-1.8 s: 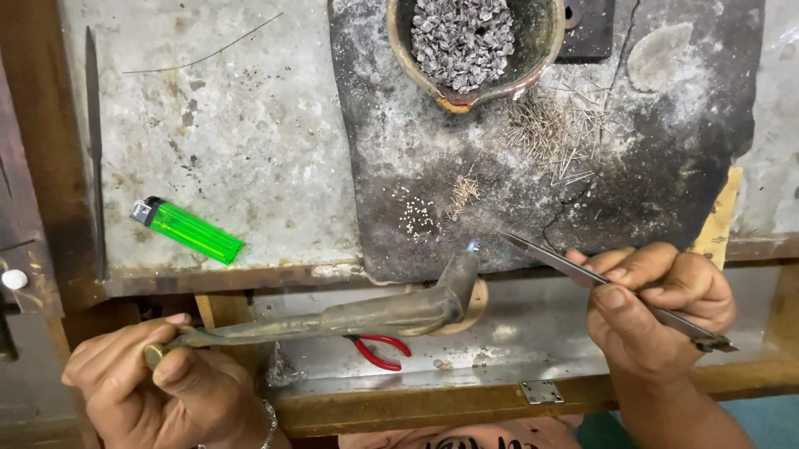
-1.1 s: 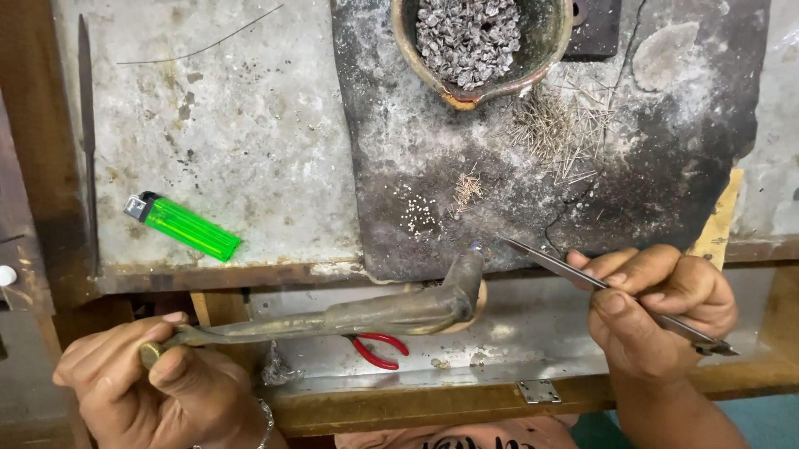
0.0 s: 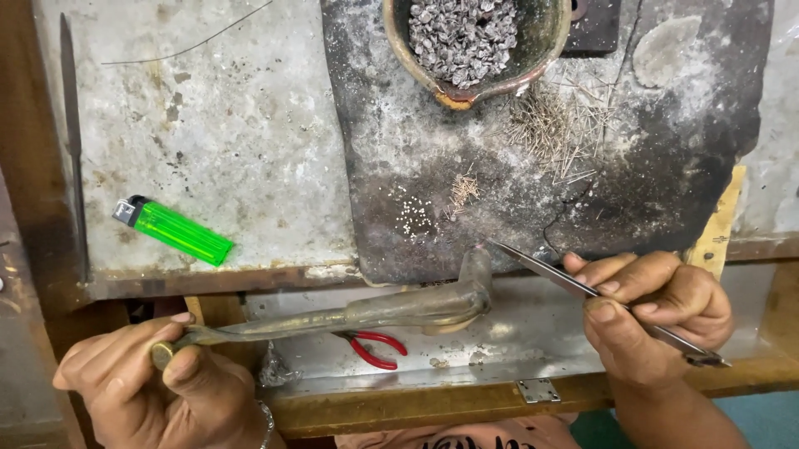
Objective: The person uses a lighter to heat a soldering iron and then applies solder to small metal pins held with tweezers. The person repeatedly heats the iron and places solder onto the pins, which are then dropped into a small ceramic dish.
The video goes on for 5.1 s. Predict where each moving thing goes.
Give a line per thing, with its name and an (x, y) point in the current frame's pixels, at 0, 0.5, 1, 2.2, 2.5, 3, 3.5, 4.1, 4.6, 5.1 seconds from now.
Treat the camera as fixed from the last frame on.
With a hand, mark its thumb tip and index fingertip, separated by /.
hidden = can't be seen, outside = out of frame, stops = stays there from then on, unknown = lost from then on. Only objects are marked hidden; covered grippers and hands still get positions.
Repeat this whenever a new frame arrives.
brass gas soldering torch: (340, 318) (342, 316) (339, 322) (342, 312) (330, 313) (317, 313) (289, 286) (272, 269) (265, 275) (278, 294)
long steel tweezers: (608, 302) (607, 302) (606, 302) (606, 300) (606, 301) (607, 302) (627, 347) (618, 320) (572, 299) (560, 348)
left hand: (183, 354)/(179, 336) (185, 353)/(179, 334) (172, 357)/(178, 334) (181, 350)/(180, 332) (166, 345)/(178, 331) (151, 357)/(160, 335) (122, 358)/(128, 346) (88, 376)/(106, 355) (72, 381)/(90, 358) (89, 388)/(104, 362)
right hand: (598, 309)/(639, 316) (596, 313)/(637, 317) (595, 309)/(638, 315) (597, 307)/(638, 318) (597, 306)/(638, 317) (597, 308)/(642, 315) (595, 354)/(640, 349) (591, 329)/(639, 327) (545, 302)/(597, 309) (530, 364)/(555, 366)

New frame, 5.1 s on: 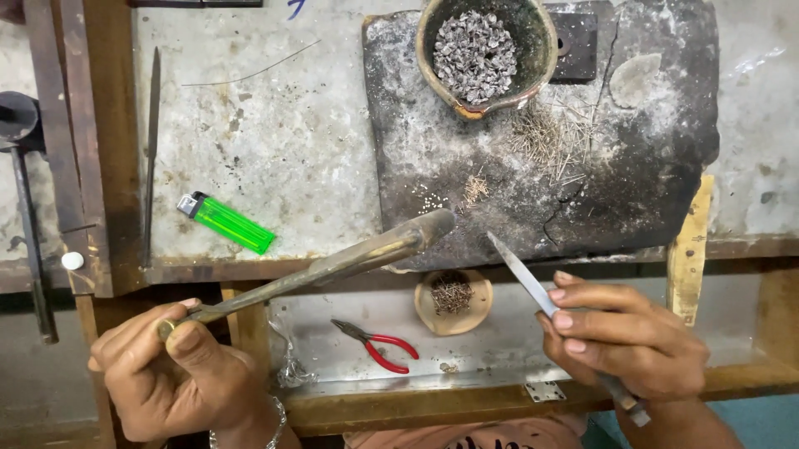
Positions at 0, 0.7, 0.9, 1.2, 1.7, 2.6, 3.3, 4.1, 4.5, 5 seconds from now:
brass gas soldering torch: (322, 271) (354, 284) (356, 284) (354, 286) (345, 286) (353, 282) (297, 286) (300, 255) (304, 258) (310, 262)
long steel tweezers: (564, 324) (600, 294) (596, 291) (594, 293) (593, 293) (594, 294) (605, 276) (621, 306) (599, 302) (579, 304)
left hand: (177, 330)/(177, 321) (218, 307)/(210, 306) (217, 304)/(212, 305) (221, 306)/(210, 306) (208, 308)/(202, 309) (222, 304)/(209, 304) (151, 352)/(148, 342) (153, 327)/(169, 320) (159, 330)/(171, 319) (166, 332)/(172, 322)
right hand: (538, 342)/(561, 339) (580, 301)/(615, 296) (576, 298)/(614, 298) (575, 300)/(609, 298) (574, 303)/(606, 297) (576, 301)/(612, 299) (587, 281)/(629, 274) (590, 303)/(623, 303) (558, 294)/(601, 301) (540, 288)/(583, 312)

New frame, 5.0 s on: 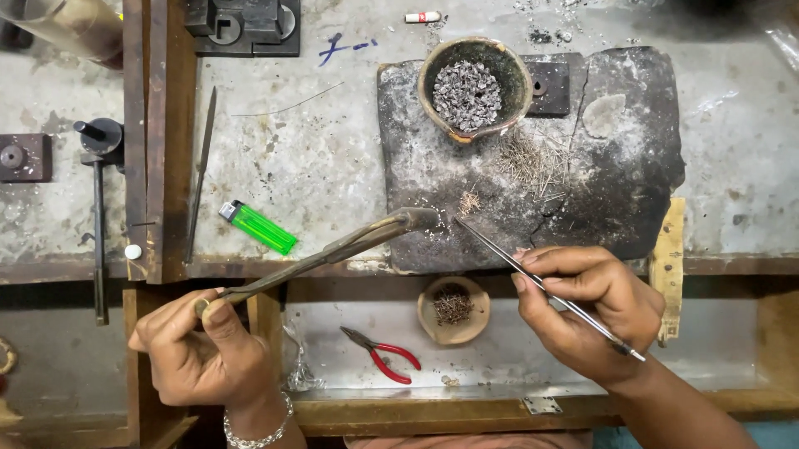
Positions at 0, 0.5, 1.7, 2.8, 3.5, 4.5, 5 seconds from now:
brass gas soldering torch: (327, 256) (352, 269) (356, 287) (360, 282) stops
long steel tweezers: (549, 289) (586, 325) (572, 298) stops
left hand: (212, 300)/(214, 298) (241, 306)/(231, 309) (238, 308)/(230, 308) (249, 297)/(241, 297) stops
right hand: (518, 277)/(553, 296) (556, 329)/(584, 331) (564, 306)/(593, 309) stops

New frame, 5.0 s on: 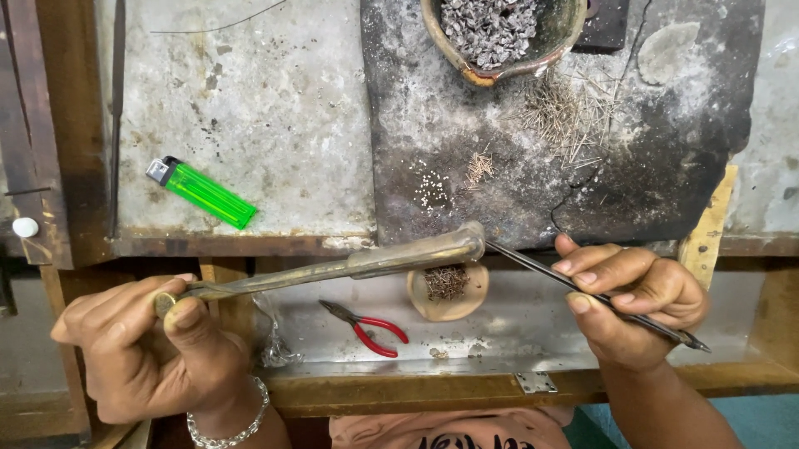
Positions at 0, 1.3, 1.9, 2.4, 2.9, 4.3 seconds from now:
brass gas soldering torch: (340, 268) (314, 262) (311, 260) (310, 263) (306, 263) (300, 261)
long steel tweezers: (595, 296) (602, 293) (718, 249) (711, 240) (719, 240) (644, 294)
left hand: (183, 302)/(174, 294) (159, 299)/(156, 297) (164, 299)/(173, 293) (164, 301)/(170, 297) (157, 303)/(163, 297) (151, 298)/(169, 294)
right hand: (577, 304)/(615, 309) (585, 305)/(631, 296) (711, 238)/(753, 253) (707, 224)/(755, 244) (719, 220)/(736, 252) (646, 323)/(691, 351)

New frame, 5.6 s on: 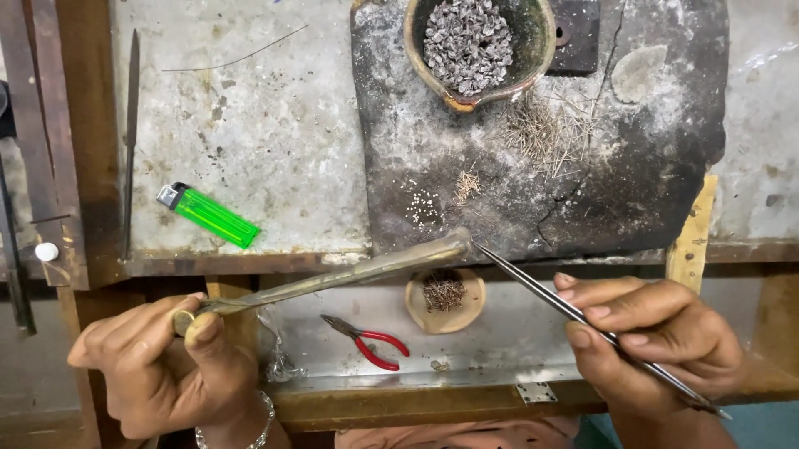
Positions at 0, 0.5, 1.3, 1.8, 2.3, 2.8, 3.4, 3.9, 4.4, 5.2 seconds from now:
long steel tweezers: (599, 328) (582, 284) (591, 312) (591, 281) stops
right hand: (581, 338)/(628, 347) (573, 293)/(614, 298) (586, 325)/(624, 323) (581, 288)/(620, 289) (577, 284)/(618, 280) (575, 279)/(613, 274) (580, 282)/(617, 278) stops

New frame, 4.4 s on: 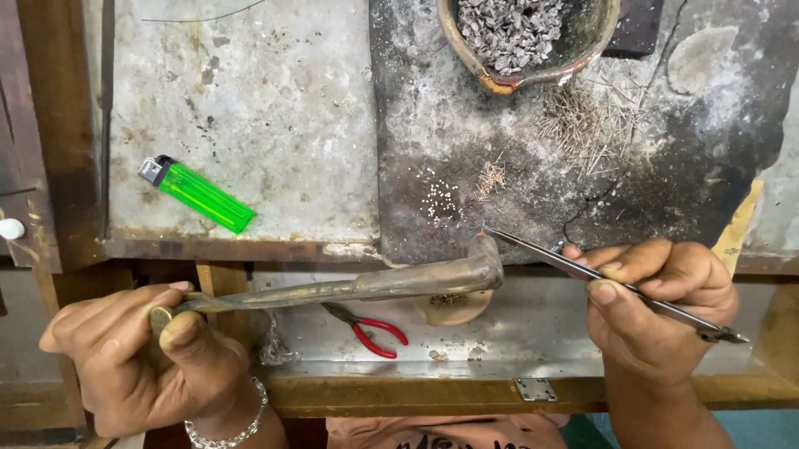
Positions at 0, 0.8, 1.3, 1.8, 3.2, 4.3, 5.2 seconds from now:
brass gas soldering torch: (346, 288) (346, 286) (341, 283) (315, 279) (288, 261) (256, 240) (259, 236)
long steel tweezers: (615, 284) (615, 285) (615, 284) (614, 284) (616, 326) outside outside
left hand: (179, 317)/(177, 303) (180, 312)/(176, 301) (174, 313)/(170, 298) (153, 317)/(151, 308) (119, 324)/(120, 312) (74, 333)/(90, 323) (80, 329)/(99, 314)
right hand: (600, 293)/(648, 292) (601, 291)/(650, 292) (600, 292)/(648, 291) (601, 294)/(648, 293) (596, 338)/(647, 335) outside outside

